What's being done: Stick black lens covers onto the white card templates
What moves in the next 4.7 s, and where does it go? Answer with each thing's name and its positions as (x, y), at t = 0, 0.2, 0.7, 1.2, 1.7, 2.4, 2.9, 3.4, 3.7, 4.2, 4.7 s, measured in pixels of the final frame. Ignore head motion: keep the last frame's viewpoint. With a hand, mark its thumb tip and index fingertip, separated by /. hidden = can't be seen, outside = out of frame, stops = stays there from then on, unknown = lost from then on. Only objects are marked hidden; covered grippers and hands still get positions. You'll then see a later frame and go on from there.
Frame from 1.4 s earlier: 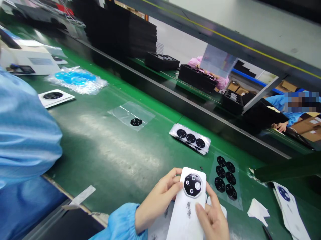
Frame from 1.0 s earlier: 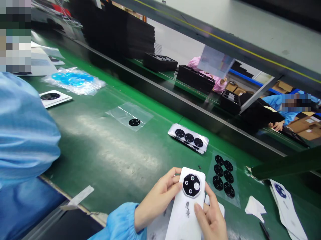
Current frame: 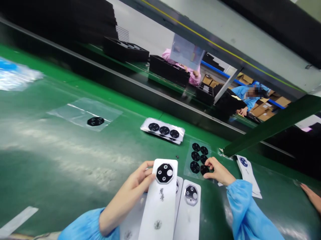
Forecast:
white phone-back card template: (160, 201) (159, 202) (159, 203) (158, 200) (157, 199) (157, 199) (165, 205) stops
round black lens cover: (205, 171) (205, 171) (206, 171) (207, 171) (208, 171) (206, 170) (182, 178) (174, 178) stops
left hand: (160, 172)/(161, 163) (161, 172)/(162, 165) (159, 173)/(161, 168) (158, 171)/(161, 167) (157, 170)/(159, 165) (157, 171)/(161, 167) (165, 175)/(168, 170) (168, 176)/(171, 172) stops
right hand: (207, 176)/(207, 168) (207, 175)/(208, 168) (208, 176)/(206, 166) (208, 174)/(207, 164) (208, 174)/(208, 165) (207, 175)/(207, 162) (186, 184)/(182, 169) (179, 185)/(173, 172) stops

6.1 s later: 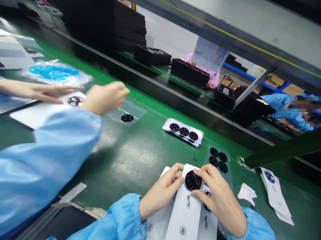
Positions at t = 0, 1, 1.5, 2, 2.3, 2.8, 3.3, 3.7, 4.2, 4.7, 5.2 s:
right hand: (196, 188)/(192, 175) (195, 189)/(191, 173) (197, 188)/(192, 173) (196, 186)/(192, 173) (197, 185)/(192, 173) (197, 186)/(192, 174) (197, 186)/(191, 174) (197, 186)/(191, 174) (197, 187)/(193, 167) (198, 185)/(196, 173) (199, 185)/(196, 174)

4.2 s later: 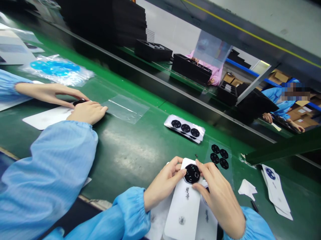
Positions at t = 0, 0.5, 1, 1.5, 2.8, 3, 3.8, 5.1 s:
white phone-back card template: (186, 199) (187, 197) (187, 196) (188, 195) (183, 197) (182, 196) (181, 193) (188, 202)
round black lens cover: (192, 173) (191, 171) (192, 171) (191, 171) (190, 170) (190, 170) (189, 169) (198, 178)
left hand: (191, 169)/(189, 167) (190, 168)/(189, 166) (190, 167)/(189, 165) (191, 166)/(189, 164) (198, 180)/(194, 165) (198, 179)/(194, 166) (198, 177)/(192, 164) (200, 187)/(198, 168)
right hand: (198, 182)/(194, 162) (200, 180)/(198, 168) (200, 180)/(198, 169) (201, 179)/(198, 169) (203, 173)/(198, 167) (202, 174)/(198, 167) (200, 177)/(197, 170) (205, 171)/(212, 185)

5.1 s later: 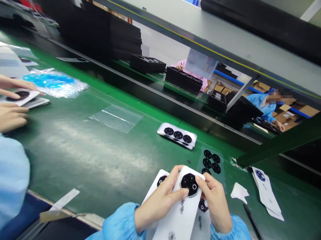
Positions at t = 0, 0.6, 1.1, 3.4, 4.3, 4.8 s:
white phone-back card template: (180, 209) (186, 221) (192, 212) (151, 102) stops
round black lens cover: (190, 184) (194, 195) (191, 182) (154, 99) stops
white phone-back card template: (202, 223) (202, 223) (202, 223) (210, 226) (182, 207) (181, 207)
left hand: (190, 190)/(188, 172) (196, 178)/(187, 184) (192, 169)/(181, 176) unknown
right hand: (196, 175)/(203, 189) (196, 179)/(198, 190) (200, 203)/(202, 210) (218, 217)/(214, 209) (207, 181)/(209, 171) (208, 180)/(210, 171)

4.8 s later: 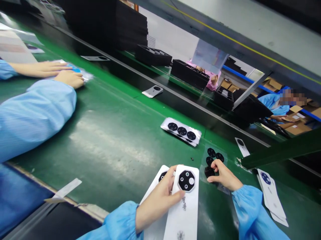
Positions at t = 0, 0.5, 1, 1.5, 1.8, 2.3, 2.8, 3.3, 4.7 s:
white phone-back card template: (183, 205) (183, 205) (182, 206) (183, 208) (186, 212) (190, 219) (190, 218) (190, 219) (175, 216)
round black lens cover: (209, 173) (211, 173) (211, 173) (212, 175) (218, 178) (197, 191) (196, 191) (196, 191) (186, 187)
left hand: (189, 192)/(185, 169) (190, 190)/(186, 168) (191, 190)/(187, 167) (191, 192)/(187, 168) (190, 194)/(191, 171) (191, 200)/(195, 179) (191, 200)/(195, 177) (192, 200)/(196, 179) (186, 178)/(187, 179)
right hand: (210, 179)/(213, 170) (210, 178)/(211, 170) (212, 178)/(209, 166) (211, 179)/(211, 169) (216, 184)/(217, 172) (200, 199)/(196, 182) (200, 199)/(197, 182) (200, 199)/(196, 183) (190, 196)/(186, 181)

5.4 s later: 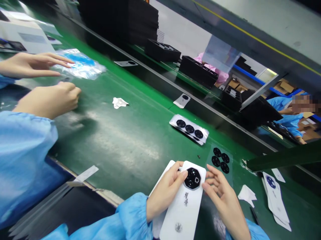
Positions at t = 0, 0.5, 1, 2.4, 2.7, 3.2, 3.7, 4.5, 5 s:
white phone-back card template: (184, 203) (185, 204) (185, 206) (185, 209) (185, 208) (185, 205) (188, 208) (187, 207) (183, 205)
round black lens cover: (192, 178) (192, 178) (193, 180) (195, 182) (196, 182) (195, 182) (196, 183) (198, 182) (199, 181)
left hand: (191, 170)/(192, 171) (198, 188)/(190, 168) (197, 188)/(191, 168) (202, 191)/(196, 174) (201, 191)/(200, 180) (202, 193)/(197, 174) (205, 190)/(200, 177) (207, 190)/(206, 181) (204, 183)/(200, 180)
right hand: (204, 182)/(205, 167) (205, 182)/(201, 173) (207, 183)/(202, 174) (206, 179)/(204, 192) (208, 177)/(204, 190) (202, 183)/(200, 186) (205, 179)/(205, 193) (209, 177)/(206, 190) (210, 173)/(201, 183)

